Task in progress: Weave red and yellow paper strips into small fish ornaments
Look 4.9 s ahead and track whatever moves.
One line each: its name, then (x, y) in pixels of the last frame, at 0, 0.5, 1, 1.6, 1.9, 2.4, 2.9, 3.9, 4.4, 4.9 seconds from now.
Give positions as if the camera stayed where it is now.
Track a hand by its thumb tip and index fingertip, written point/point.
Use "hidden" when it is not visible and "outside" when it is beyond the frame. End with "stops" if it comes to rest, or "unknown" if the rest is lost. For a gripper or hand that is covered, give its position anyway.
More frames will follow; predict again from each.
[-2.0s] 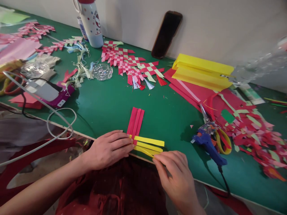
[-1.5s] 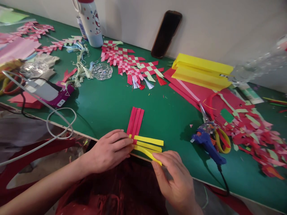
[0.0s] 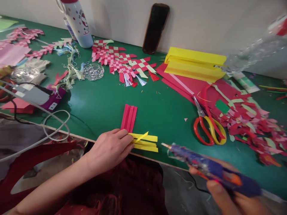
red and yellow woven paper strips: (133, 135) (131, 134) (131, 133) (131, 134) (131, 134) (130, 135) (128, 135) (136, 119) (139, 118) (137, 114)
blue hot glue gun: (211, 170) (163, 158) (160, 156) (162, 159) (217, 158) (207, 140) (212, 139) stops
left hand: (133, 143)/(129, 144) (130, 144)/(130, 145) (129, 144)/(130, 144) (130, 143)/(130, 143) (128, 150)/(132, 144) (124, 153)/(131, 145) (117, 153)/(125, 141) (136, 124)/(136, 117) (142, 112)/(133, 118) (138, 106)/(137, 114)
right hand: (200, 174)/(192, 164) (161, 163)/(161, 150) (157, 159)/(156, 146) (159, 161)/(160, 150) (201, 158)/(201, 148) (203, 147)/(216, 132) (134, 155)/(133, 139) (144, 115)/(140, 116) (141, 112)/(149, 120) (142, 113)/(148, 123)

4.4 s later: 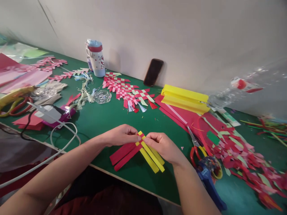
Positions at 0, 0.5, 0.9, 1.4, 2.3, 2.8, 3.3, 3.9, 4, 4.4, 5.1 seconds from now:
red and yellow woven paper strips: (140, 145) (139, 141) (137, 143) (136, 145) (138, 139) (160, 118) (155, 147) (162, 154) (152, 152) (140, 146) (140, 143)
blue hot glue gun: (206, 174) (206, 174) (206, 174) (206, 174) (206, 174) (206, 174) (206, 174) (206, 174) (206, 174) (205, 173) (240, 168)
left hand: (143, 139)/(135, 144) (140, 133)/(138, 140) (141, 134)/(135, 141) (143, 139)/(139, 142) (138, 134)/(139, 121) (128, 113)/(131, 108) (128, 118)/(130, 109) (153, 190)/(158, 163) (144, 183)/(149, 159) (144, 182)/(145, 152) (146, 187)/(145, 152)
right hand: (142, 140)/(149, 147) (143, 140)/(148, 150) (142, 141)/(149, 151) (140, 144)/(149, 152) (145, 137)/(148, 146) (166, 128)/(164, 126) (175, 172)/(172, 162) (221, 195)/(216, 184) (233, 198)/(228, 187) (199, 181)/(212, 171) (238, 172)/(249, 166)

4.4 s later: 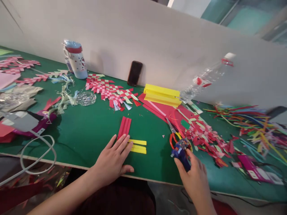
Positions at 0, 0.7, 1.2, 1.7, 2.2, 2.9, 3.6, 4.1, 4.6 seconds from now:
red and yellow woven paper strips: (128, 139) (128, 137) (126, 139) (121, 139) (120, 140) (121, 127) (122, 120) stops
blue hot glue gun: (181, 151) (203, 143) (196, 144) stops
scissors with red and yellow handles: (174, 134) (174, 134) (176, 138) (178, 137) (164, 138) (147, 126) (144, 134) stops
left hand: (134, 169)/(133, 144) (136, 173)/(133, 144) (125, 169)/(126, 141) (116, 149)/(119, 133) (116, 142)/(110, 137) (119, 125)/(118, 123) (121, 119)/(118, 113) (122, 119)/(119, 115) (120, 117)/(118, 114)
right hand: (177, 159)/(185, 149) (202, 146)/(208, 140) (180, 143)/(182, 138) (178, 142)/(182, 137) (164, 140)/(159, 127) (143, 127)/(140, 116) (139, 139)/(138, 129) stops

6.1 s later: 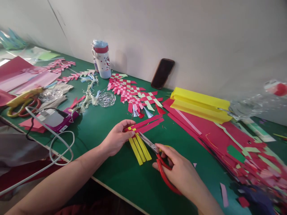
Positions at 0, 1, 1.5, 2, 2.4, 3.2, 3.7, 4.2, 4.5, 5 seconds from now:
red and yellow woven paper strips: (137, 133) (137, 133) (138, 134) (138, 134) (137, 134) (137, 134) (128, 122) (127, 125) (127, 125) (125, 123)
scissors with red and yellow handles: (161, 156) (159, 152) (158, 153) (157, 152) (156, 153) (157, 155) (176, 152) (174, 173) (174, 182) (174, 182)
short red paper strip offcut: hidden hidden hidden hidden hidden (146, 130) (146, 130) (146, 130) (146, 130) (157, 143)
left hand: (137, 131)/(135, 124) (139, 130)/(135, 126) (139, 130)/(135, 126) (139, 130)/(135, 126) (139, 130)/(135, 126) (139, 130)/(135, 125) (127, 120)/(125, 115) (127, 122)/(124, 115) (127, 121)/(125, 115) (124, 119)/(122, 113)
right hand: (155, 162)/(155, 145) (156, 157)/(154, 142) (156, 157)/(154, 142) (155, 157)/(153, 143) (155, 161)/(153, 143) (154, 163)/(153, 144) (173, 157)/(172, 143) (182, 181)/(169, 164) (158, 142)/(159, 131) (163, 143)/(163, 142)

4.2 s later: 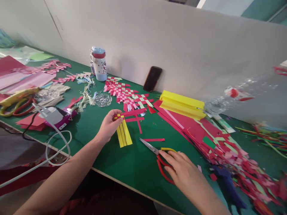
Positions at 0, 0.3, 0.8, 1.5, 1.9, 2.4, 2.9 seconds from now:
red and yellow woven paper strips: (124, 121) (123, 121) (121, 119) (123, 121) (125, 122) (130, 124) (135, 128)
short red paper strip offcut: (139, 125) (139, 125) (149, 134) (152, 137) (178, 116) hidden hidden
short red paper strip offcut: (153, 140) (153, 140) (153, 140) (154, 138) (179, 117) hidden hidden
left hand: (124, 118)/(121, 113) (124, 117)/(122, 113) (122, 115)/(119, 111) (124, 117)/(120, 112) (125, 117)/(121, 114) (130, 122)/(126, 117) (134, 128)/(132, 123)
right hand: (169, 164)/(159, 153) (150, 134)/(150, 126) (154, 136)/(154, 135) (160, 142)/(161, 143) (178, 120)/(179, 120) (173, 122)/(171, 121) (146, 138)/(145, 135)

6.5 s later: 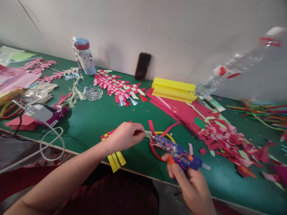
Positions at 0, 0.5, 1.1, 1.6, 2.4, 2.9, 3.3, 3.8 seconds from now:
red and yellow woven paper strips: (114, 153) (114, 153) (114, 153) (114, 153) (109, 138) stops
blue hot glue gun: (177, 153) (230, 174) (220, 172) (193, 167) (130, 133) (131, 132) (127, 132) (126, 133)
long red paper strip: (170, 128) (174, 129) (175, 136) (167, 124) stops
pale green paper scrap: (148, 134) hidden hidden (166, 129) stops
left hand: (142, 134)/(142, 138) (150, 113)/(146, 118) (189, 130)/(188, 129) (126, 107)/(131, 101) (105, 135)/(112, 135) (105, 135)/(113, 135) (106, 135)/(111, 136) (106, 135)/(110, 136)
right hand: (175, 162)/(167, 159) (225, 182)/(210, 178) (215, 178)/(203, 175) (190, 174)/(181, 174) (132, 138)/(130, 144) (133, 137)/(132, 145) (129, 138)/(128, 145) (127, 140)/(132, 151)

